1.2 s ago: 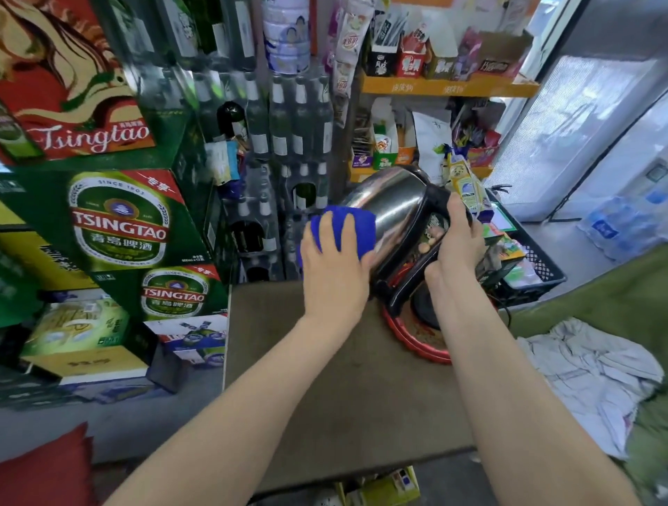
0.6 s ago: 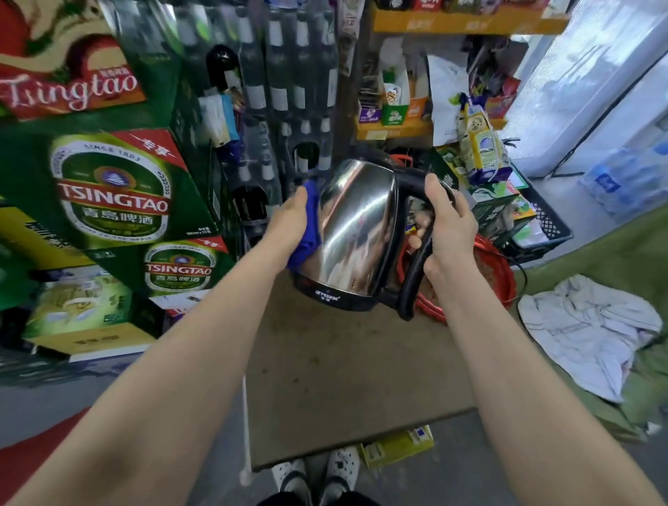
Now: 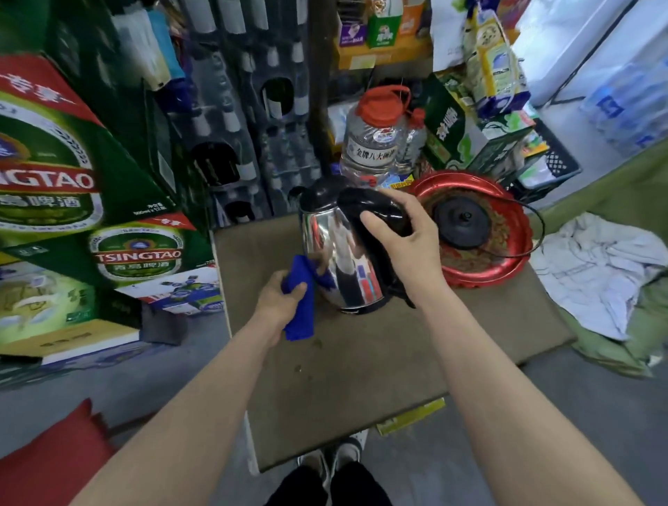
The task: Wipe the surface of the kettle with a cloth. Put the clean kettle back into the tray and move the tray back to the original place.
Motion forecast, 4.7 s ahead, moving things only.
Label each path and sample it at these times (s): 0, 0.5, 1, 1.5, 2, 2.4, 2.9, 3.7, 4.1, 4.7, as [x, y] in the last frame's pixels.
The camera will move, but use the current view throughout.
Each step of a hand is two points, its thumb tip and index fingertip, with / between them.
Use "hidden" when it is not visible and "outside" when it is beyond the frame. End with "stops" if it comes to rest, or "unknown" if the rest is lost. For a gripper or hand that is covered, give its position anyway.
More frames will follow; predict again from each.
steel electric kettle with black handle: [350, 245] [387, 265] [479, 231] [494, 189] [499, 189] [495, 190] [488, 190] [488, 191] [486, 197] [458, 212]
left hand: [304, 283]/[297, 274] [365, 273]/[358, 221] [499, 237]/[444, 202] [512, 199]/[460, 170] [533, 198]/[474, 166] [507, 215]/[476, 169] [494, 214]/[457, 174] [493, 218]/[459, 175] [495, 225]/[457, 185] [452, 275]/[420, 268]
right hand: [365, 216]/[376, 195] [438, 260]/[443, 234] [540, 218]/[544, 210] [555, 173]/[554, 160] [556, 186]/[558, 169] [555, 192]/[561, 184] [546, 191]/[554, 176] [547, 193]/[555, 182] [543, 201]/[549, 185] [505, 182]/[496, 190]

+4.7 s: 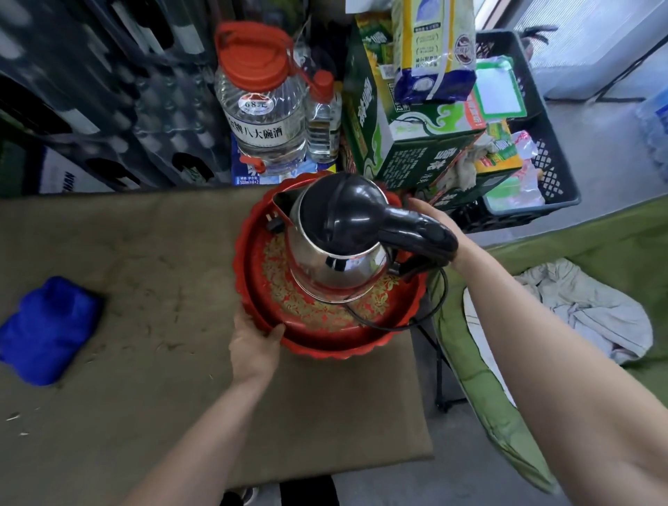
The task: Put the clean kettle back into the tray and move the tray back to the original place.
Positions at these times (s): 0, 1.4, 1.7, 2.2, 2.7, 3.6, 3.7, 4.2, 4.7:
steel electric kettle with black handle: [340, 236] [95, 347] outside outside hidden hidden hidden hidden hidden
round red tray: [329, 269] [60, 436] outside outside hidden hidden hidden hidden hidden
black kettle base with cord: [336, 298] [47, 501] outside hidden hidden hidden hidden hidden hidden
left hand: [284, 329]/[249, 307] outside outside unknown
right hand: [405, 209]/[407, 215] [206, 340]/[204, 297] outside outside unknown

